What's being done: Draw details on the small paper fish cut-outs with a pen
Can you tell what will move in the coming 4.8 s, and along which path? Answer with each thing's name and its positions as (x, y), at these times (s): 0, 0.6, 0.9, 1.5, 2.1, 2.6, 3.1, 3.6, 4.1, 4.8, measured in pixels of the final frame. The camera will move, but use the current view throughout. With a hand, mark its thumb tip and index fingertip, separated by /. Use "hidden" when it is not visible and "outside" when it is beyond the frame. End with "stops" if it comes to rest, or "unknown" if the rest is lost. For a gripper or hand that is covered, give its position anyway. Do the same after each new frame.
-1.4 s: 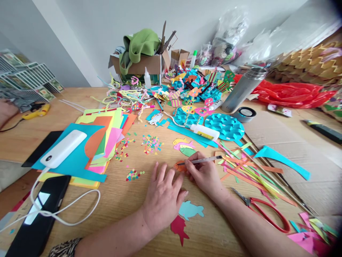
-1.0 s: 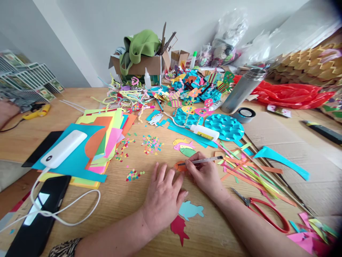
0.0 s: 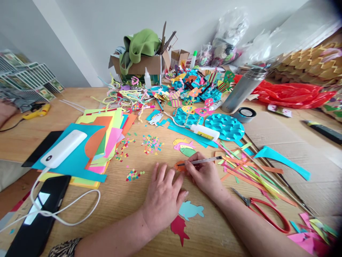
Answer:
clear ballpoint pen: (200, 161) (200, 161) (200, 161) (199, 161) (201, 161) (210, 163) (203, 162) (200, 162) stops
right hand: (184, 161)/(188, 166) (184, 161)/(188, 165) (184, 161)/(187, 166) (184, 162)/(187, 166) (186, 160)/(189, 166) (197, 157)/(200, 162) (187, 159)/(191, 165) (184, 160)/(188, 166) stops

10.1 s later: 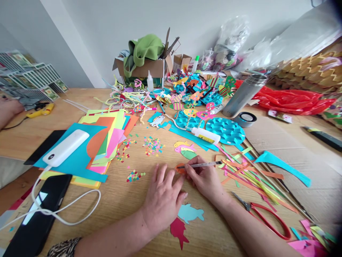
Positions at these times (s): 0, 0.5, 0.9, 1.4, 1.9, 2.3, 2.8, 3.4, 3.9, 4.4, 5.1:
clear ballpoint pen: (200, 165) (200, 165) (205, 165) (215, 171) (197, 172) (199, 170) (203, 169) (206, 171) (191, 179) (187, 184) (197, 171)
orange paper fish: (181, 169) (181, 169) (181, 169) (180, 165) (182, 164) (184, 157) (183, 150) stops
light blue paper fish: (190, 213) (190, 213) (190, 213) (190, 213) (190, 213) (190, 213) (190, 213) (177, 178) (176, 180) (175, 184) (181, 175)
left hand: (185, 192)/(185, 176) (184, 191)/(185, 176) (184, 192)/(185, 176) (183, 189)/(182, 172) (179, 184)/(180, 168) (178, 183)/(179, 168) (177, 183)/(183, 177) (174, 178)/(176, 168) (173, 181)/(172, 178) (164, 174)/(170, 175) (166, 170)/(171, 167)
right hand: (185, 163)/(188, 169) (185, 164)/(188, 169) (189, 162)/(192, 168) (203, 158)/(197, 155) (190, 163)/(185, 162) (193, 162)/(186, 158) (197, 161)/(189, 156) (197, 162)/(190, 159) (183, 175)/(176, 171) (178, 181)/(171, 178) (187, 168)/(185, 166)

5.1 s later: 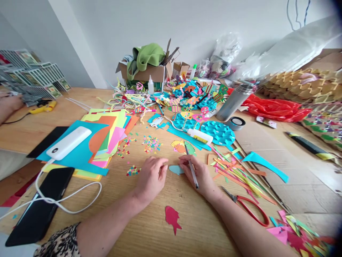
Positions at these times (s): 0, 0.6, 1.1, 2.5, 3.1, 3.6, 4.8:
clear ballpoint pen: (191, 166) (200, 183) (196, 168) (197, 159) stops
left hand: (164, 165)/(168, 162) (156, 169)/(169, 166) (175, 186)/(184, 178) (180, 184)/(180, 169) (177, 183)/(179, 169) stops
right hand: (182, 163)/(181, 162) (187, 177)/(184, 182) (189, 162)/(186, 163) (186, 155)/(186, 158) (183, 156)/(185, 162) stops

